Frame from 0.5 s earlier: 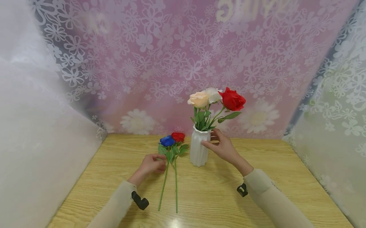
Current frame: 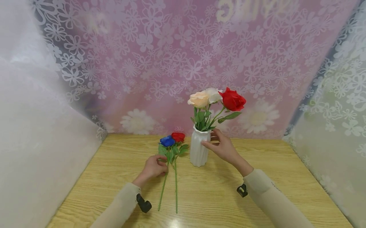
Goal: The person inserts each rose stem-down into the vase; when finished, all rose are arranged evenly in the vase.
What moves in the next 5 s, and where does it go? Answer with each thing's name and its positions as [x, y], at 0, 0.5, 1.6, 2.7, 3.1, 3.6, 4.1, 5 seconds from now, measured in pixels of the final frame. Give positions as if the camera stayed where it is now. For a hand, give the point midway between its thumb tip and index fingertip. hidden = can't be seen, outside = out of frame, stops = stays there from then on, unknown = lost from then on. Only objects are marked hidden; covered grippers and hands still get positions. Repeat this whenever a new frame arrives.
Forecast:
blue rose: [167, 142] [164, 140] [146, 111] [127, 88] [130, 84] [158, 80] [173, 87] [189, 93]
left hand: [172, 164] [169, 161] [162, 135] [160, 105] [165, 103] [184, 107] [194, 116] [200, 113]

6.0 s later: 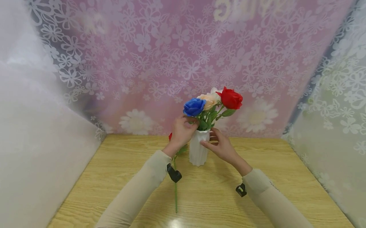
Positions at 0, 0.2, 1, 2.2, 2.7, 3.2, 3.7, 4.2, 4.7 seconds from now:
red rose: [170, 137] [170, 137] [170, 137] [172, 138] [171, 138] [166, 137] [164, 131] [150, 111] [126, 92]
left hand: [202, 122] [201, 122] [197, 127] [178, 159] [177, 163] [173, 164] [175, 159] [171, 141] [162, 120]

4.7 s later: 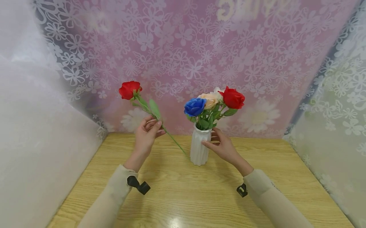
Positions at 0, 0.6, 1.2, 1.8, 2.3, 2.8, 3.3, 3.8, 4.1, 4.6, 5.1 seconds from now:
red rose: [130, 91] [117, 86] [117, 79] [160, 79] [182, 89] [192, 98] [192, 97] [192, 95] [190, 95] [188, 95] [194, 98]
left hand: [164, 119] [163, 110] [169, 104] [192, 112] [202, 120] [207, 126] [206, 124] [206, 115] [204, 114] [202, 113] [205, 116]

